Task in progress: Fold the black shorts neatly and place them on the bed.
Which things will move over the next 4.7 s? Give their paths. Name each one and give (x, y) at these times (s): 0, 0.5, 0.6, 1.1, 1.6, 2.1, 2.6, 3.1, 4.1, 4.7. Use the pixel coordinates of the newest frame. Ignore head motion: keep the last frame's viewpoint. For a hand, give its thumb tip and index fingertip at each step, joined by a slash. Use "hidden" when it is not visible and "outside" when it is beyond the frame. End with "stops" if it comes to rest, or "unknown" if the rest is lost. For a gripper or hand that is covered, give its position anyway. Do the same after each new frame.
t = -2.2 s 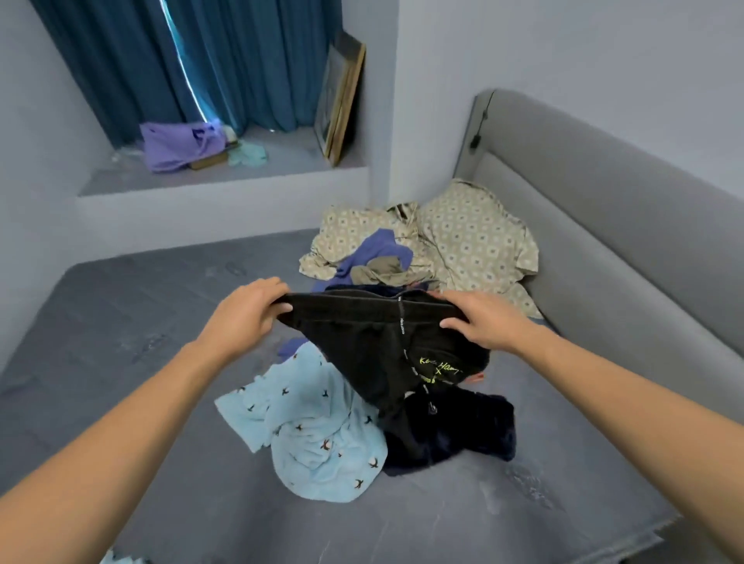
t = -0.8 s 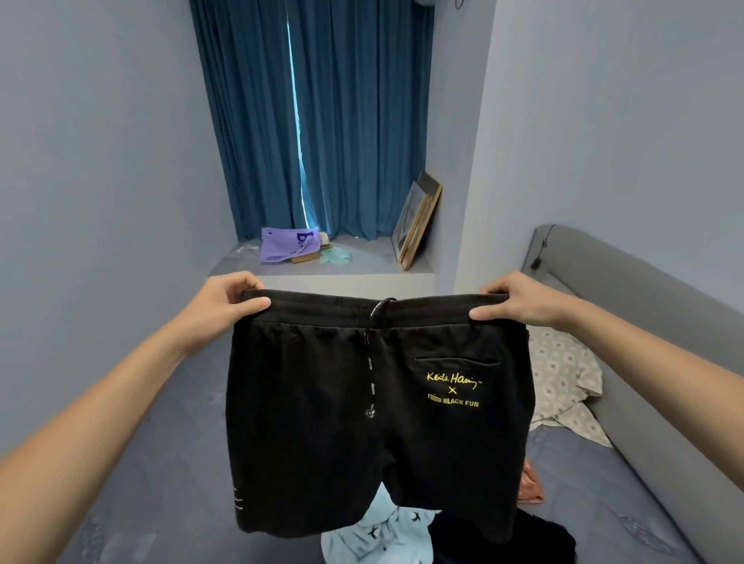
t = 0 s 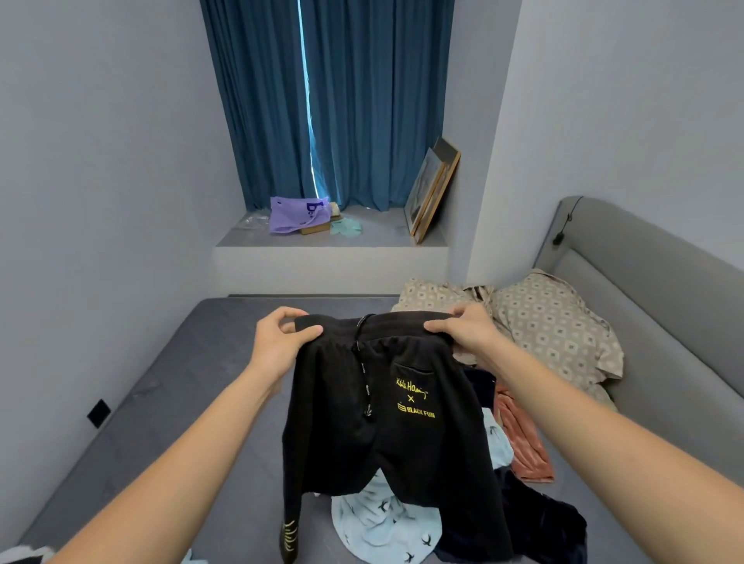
black shorts with yellow print: (384, 419) (361, 411) (360, 411) (360, 438) (351, 443) (346, 436) (339, 471) (391, 475) (394, 496) (390, 484)
left hand: (321, 331)/(309, 319) (352, 331)/(349, 318) (349, 332)/(348, 319) (346, 339)/(348, 328) (330, 338)/(338, 324) (303, 338)/(313, 323) (282, 346)/(291, 329) (310, 384)/(319, 377) (360, 414)/(352, 410) (360, 467)/(348, 459)
right hand: (423, 329)/(441, 324) (371, 328)/(369, 323) (377, 330)/(368, 324) (376, 348)/(366, 332) (378, 359)/(385, 335) (375, 391)/(372, 344) (382, 384)/(389, 360) (415, 385)/(413, 371) (400, 411)/(414, 394) (407, 462)/(421, 443)

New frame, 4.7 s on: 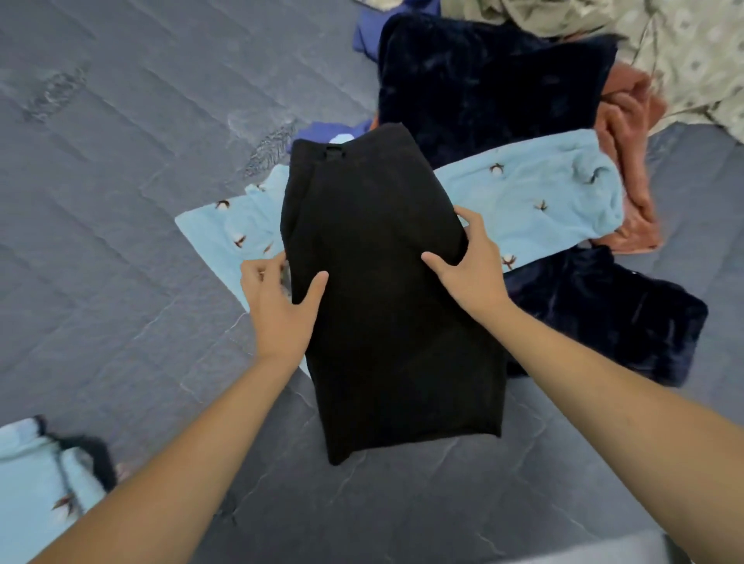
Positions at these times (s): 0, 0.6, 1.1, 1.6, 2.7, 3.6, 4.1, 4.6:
black shorts with yellow print: (389, 297) (389, 300) (398, 331) (415, 428) (456, 526) (420, 367) (420, 370) (416, 520)
left hand: (323, 272)/(296, 257) (368, 400)/(360, 396) (351, 456)/(354, 451) outside outside (371, 405)/(328, 376) (383, 408)/(370, 399) (352, 562)/(337, 524)
right hand: (422, 253)/(452, 214) (459, 366)/(463, 348) (484, 400)/(486, 380) (507, 549)/(508, 520) outside (490, 378)/(523, 357) (463, 406)/(471, 381) (494, 523)/(480, 487)

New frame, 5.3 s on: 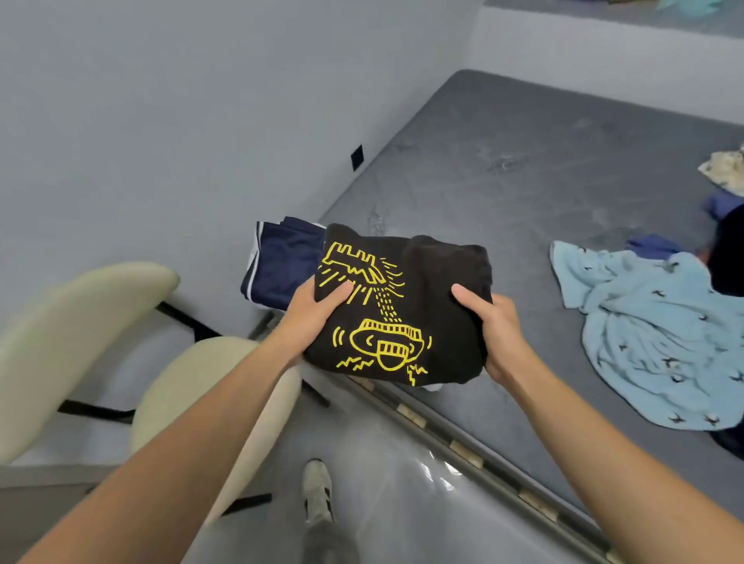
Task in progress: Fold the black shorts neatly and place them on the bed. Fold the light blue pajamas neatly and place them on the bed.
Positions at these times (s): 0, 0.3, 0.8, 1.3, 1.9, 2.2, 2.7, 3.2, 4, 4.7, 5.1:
black shorts with yellow print: (401, 308) (306, 250) (314, 268) (305, 269) (310, 275) (311, 276) (314, 263) stops
light blue fleece pajama top: (657, 331) (657, 331) (657, 331) (657, 331) (657, 331) (657, 331) (657, 331) (657, 331) (657, 331) (588, 348) (592, 343)
left hand: (352, 281)/(349, 278) (252, 221)/(252, 223) (287, 262)/(291, 240) (283, 266)/(282, 243) (293, 262)/(293, 238) (293, 263)/(294, 240) (307, 254)/(310, 227) (487, 313)/(492, 281) (707, 325)/(704, 295) (659, 296)/(646, 293) (661, 289)/(653, 293)
right hand: (451, 291)/(445, 294) (326, 232)/(335, 242) (300, 268)/(314, 246) (296, 274)/(304, 252) (300, 267)/(309, 244) (300, 268)/(309, 245) (321, 267)/(335, 246) (518, 327)/(540, 299) outside (702, 309)/(711, 296) (717, 308)/(716, 310)

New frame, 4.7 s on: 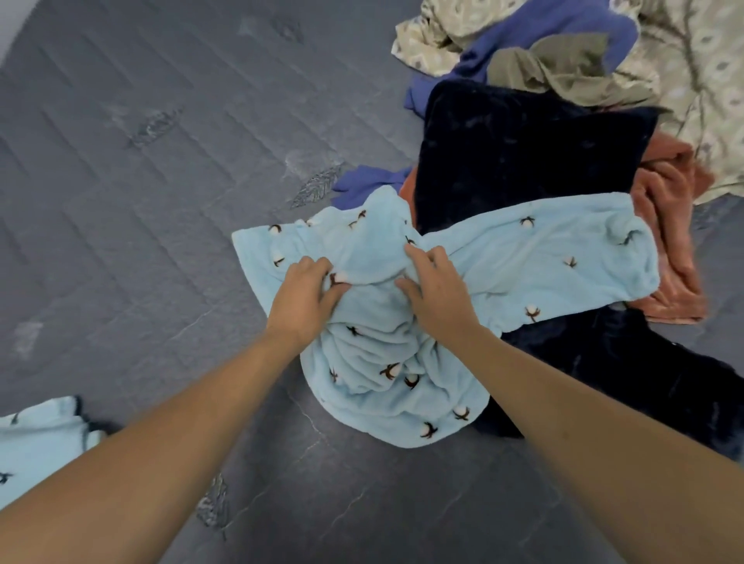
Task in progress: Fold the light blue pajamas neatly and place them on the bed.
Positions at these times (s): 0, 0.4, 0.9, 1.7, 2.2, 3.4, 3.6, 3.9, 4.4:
light blue fleece pajama top: (384, 308) (383, 309) (390, 320) (385, 315) (368, 172) hidden hidden (379, 171) (436, 307)
left hand: (347, 283)/(332, 284) (334, 281)/(322, 296) (341, 268)/(330, 281) (305, 226)/(311, 211) outside unknown
right hand: (401, 277)/(410, 249) (407, 278)/(413, 276) (402, 255)/(409, 238) (359, 210)/(369, 198) outside unknown

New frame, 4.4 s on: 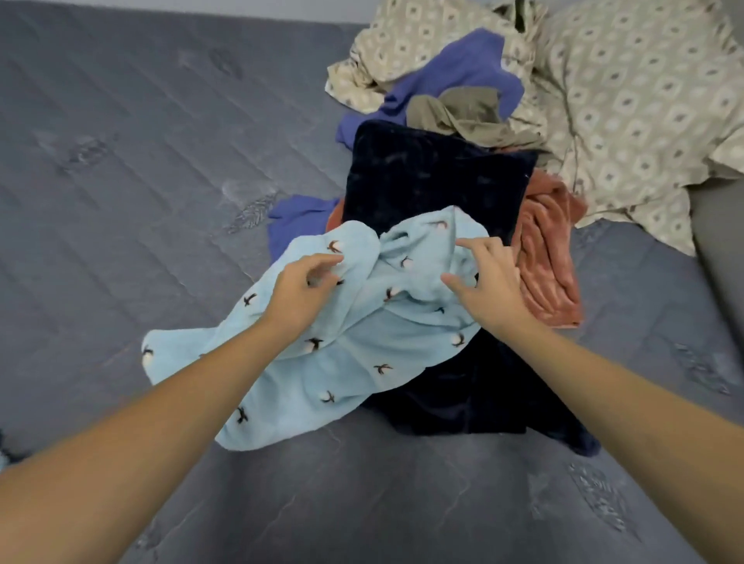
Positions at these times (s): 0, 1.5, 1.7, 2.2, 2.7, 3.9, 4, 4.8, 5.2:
light blue fleece pajama top: (349, 326) (312, 324) (301, 322) (124, 374) hidden hidden hidden hidden hidden
left hand: (332, 280)/(339, 263) (167, 368)/(170, 370) (138, 368)/(146, 371) outside unknown
right hand: (443, 277)/(454, 246) (183, 364)/(198, 335) (188, 361)/(206, 351) outside unknown

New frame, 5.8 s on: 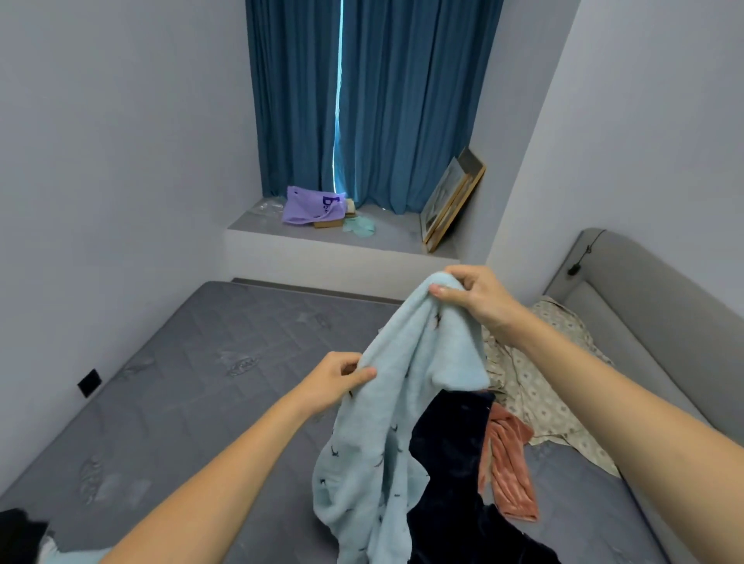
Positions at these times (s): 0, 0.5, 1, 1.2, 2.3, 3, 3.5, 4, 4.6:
light blue fleece pajama top: (378, 424) (403, 423) (385, 421) (372, 434) (373, 438) (371, 449) (365, 435) (357, 443) (371, 419)
left hand: (380, 368)/(372, 382) (381, 377)/(365, 393) (393, 336)/(366, 355) (412, 341)/(390, 359) (407, 333)/(388, 343) (355, 365)/(341, 375) (393, 335)/(369, 337) (326, 338)/(329, 330) (333, 404)/(329, 381)
right hand: (428, 288)/(431, 294) (516, 298)/(515, 303) (522, 343)/(525, 344) (466, 374)/(466, 344) (404, 358)/(401, 334) (396, 340)/(392, 342) (369, 352)/(368, 353) (371, 330)/(367, 332) (388, 308)/(382, 313)

